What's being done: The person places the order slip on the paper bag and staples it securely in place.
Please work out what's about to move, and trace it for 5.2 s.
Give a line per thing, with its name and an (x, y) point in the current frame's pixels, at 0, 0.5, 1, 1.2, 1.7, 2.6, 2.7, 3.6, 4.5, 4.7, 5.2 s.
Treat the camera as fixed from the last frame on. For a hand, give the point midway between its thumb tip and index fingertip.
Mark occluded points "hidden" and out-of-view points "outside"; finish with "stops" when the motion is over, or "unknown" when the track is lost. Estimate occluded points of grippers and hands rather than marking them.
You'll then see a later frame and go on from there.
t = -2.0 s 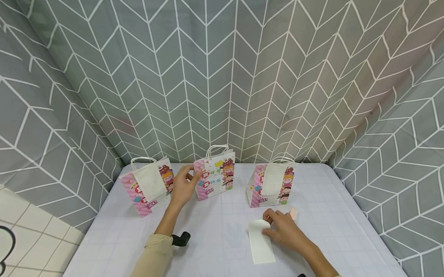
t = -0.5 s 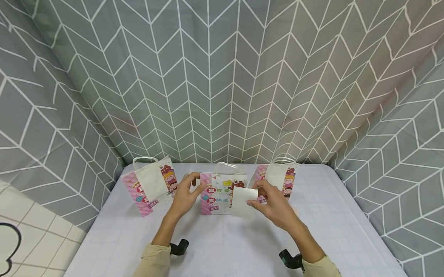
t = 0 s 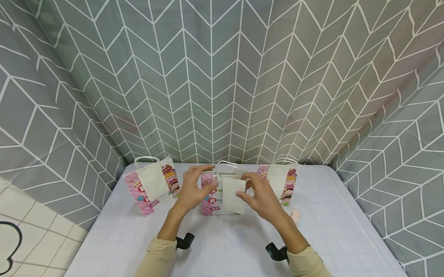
right hand: (237, 189) (234, 186) (238, 180) (238, 178) (237, 182) stops

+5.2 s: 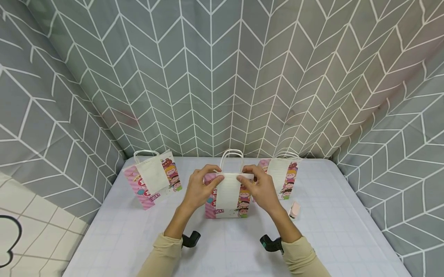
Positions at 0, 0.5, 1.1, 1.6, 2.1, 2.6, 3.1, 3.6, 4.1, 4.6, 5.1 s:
small pink stapler: (294, 210) (294, 210) (294, 210) (294, 210) (294, 210) (294, 210) (289, 207) (279, 195) (274, 176) (258, 163) (241, 163)
right hand: (238, 176) (239, 177) (261, 182) (299, 200) (295, 209) (293, 211) (288, 209) (278, 197) (274, 177) (257, 163) (241, 164)

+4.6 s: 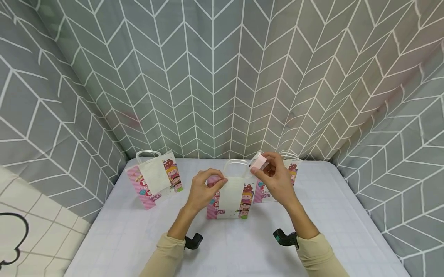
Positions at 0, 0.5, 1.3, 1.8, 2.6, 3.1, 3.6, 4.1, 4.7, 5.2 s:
small pink stapler: (258, 162) (241, 163) (235, 171) (233, 172) stops
right hand: (257, 164) (241, 164) (232, 173) (230, 172) (231, 175) stops

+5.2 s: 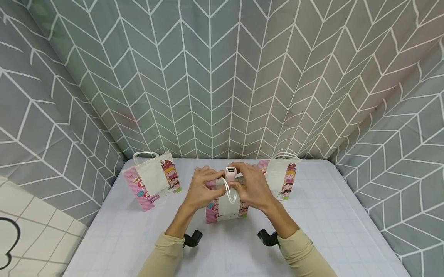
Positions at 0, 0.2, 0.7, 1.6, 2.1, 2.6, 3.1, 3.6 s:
pink and white cartoon paper bag: (227, 199) (227, 200) (227, 200) (228, 199) (227, 196) (222, 190) (219, 182) (218, 176)
white paper order slip: (229, 198) (229, 197) (229, 197) (229, 196) (227, 192) (223, 185) (219, 178) (218, 172)
small pink stapler: (230, 175) (231, 176) (231, 176) (253, 169) (263, 178) (264, 189) (267, 205) (271, 215)
left hand: (225, 182) (225, 182) (226, 183) (216, 188) (210, 190) (205, 185) (200, 178) (199, 173)
right hand: (227, 177) (227, 177) (226, 177) (253, 170) (263, 176) (264, 189) (263, 206) (269, 214)

